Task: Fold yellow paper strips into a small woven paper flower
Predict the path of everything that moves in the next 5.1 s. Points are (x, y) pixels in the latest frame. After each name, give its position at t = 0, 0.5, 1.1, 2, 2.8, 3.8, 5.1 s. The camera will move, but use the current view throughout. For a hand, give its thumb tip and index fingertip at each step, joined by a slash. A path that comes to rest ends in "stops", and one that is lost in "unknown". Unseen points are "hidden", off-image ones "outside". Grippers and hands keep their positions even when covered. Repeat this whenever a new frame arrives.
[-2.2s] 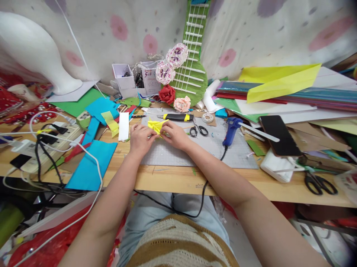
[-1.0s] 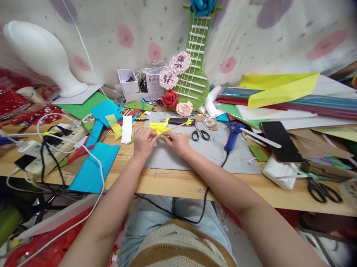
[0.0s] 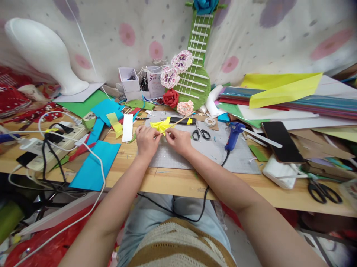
thin wooden skewer: (180, 122) (180, 124) hidden hidden hidden (179, 135) hidden

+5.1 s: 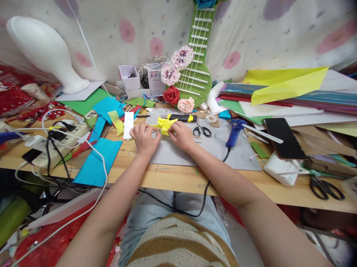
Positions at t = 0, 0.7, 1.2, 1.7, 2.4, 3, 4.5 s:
yellow woven paper flower: (165, 125) (164, 129) (163, 129) (162, 130) (161, 130) (162, 131) (164, 133)
left hand: (158, 132)/(156, 130) (162, 133)/(161, 136) (163, 136)/(162, 134) (160, 135)/(160, 139) (158, 135)/(159, 138) (159, 136)/(159, 134) (163, 136)/(161, 134)

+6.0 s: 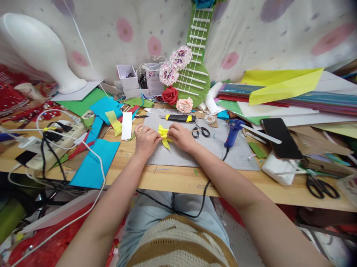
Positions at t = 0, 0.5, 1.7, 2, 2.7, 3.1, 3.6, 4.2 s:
left hand: (162, 136)/(159, 139) (167, 136)/(164, 136) (164, 136)/(161, 135) (165, 137)/(162, 139) (164, 136)/(163, 135) (169, 137)/(163, 134) (164, 135)/(163, 138) (155, 133)/(156, 127)

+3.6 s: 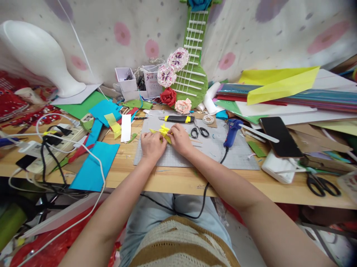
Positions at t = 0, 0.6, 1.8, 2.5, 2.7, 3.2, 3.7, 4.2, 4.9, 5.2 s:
thin wooden skewer: (185, 142) hidden (184, 134) (180, 122) (180, 122) (179, 122) (179, 131) (177, 130) (194, 139) (194, 139)
left hand: (163, 137)/(162, 140) (154, 135)/(155, 128) (149, 134)/(150, 131) (161, 134)/(157, 129) (161, 137)/(157, 130) (162, 134)/(157, 126) (151, 139)/(151, 131) (152, 125)/(151, 117) (165, 138)/(163, 130) (165, 137)/(162, 130)
right hand: (169, 134)/(167, 136) (169, 137)/(167, 137) (195, 134)/(192, 133) (188, 126)/(185, 126) (187, 127)/(184, 126) (185, 126)/(182, 125) (183, 134)/(182, 134) (179, 130)/(179, 130) (176, 134)/(175, 130) (179, 131)/(176, 128)

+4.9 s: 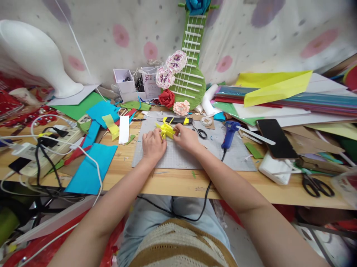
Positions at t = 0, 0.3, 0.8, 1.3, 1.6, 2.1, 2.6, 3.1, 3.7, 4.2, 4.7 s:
thin wooden skewer: (192, 141) (192, 140) (194, 140) (193, 141) (193, 142) hidden hidden hidden (189, 135) stops
left hand: (163, 140)/(161, 131) (163, 139)/(160, 132) (158, 143)/(158, 131) (161, 142)/(164, 131) (161, 142)/(167, 136) (161, 139)/(167, 135) (161, 142)/(166, 138) (162, 143)/(167, 138) (164, 145)/(165, 143) (162, 145)/(165, 139) (163, 142)/(164, 139)
right hand: (174, 136)/(173, 131) (177, 133)/(175, 130) (168, 138)/(172, 136) (171, 138)/(170, 138) (172, 139)/(170, 139) (172, 138)/(168, 136) (171, 139)/(168, 139) (171, 141)/(167, 143) (167, 142)/(166, 142) stops

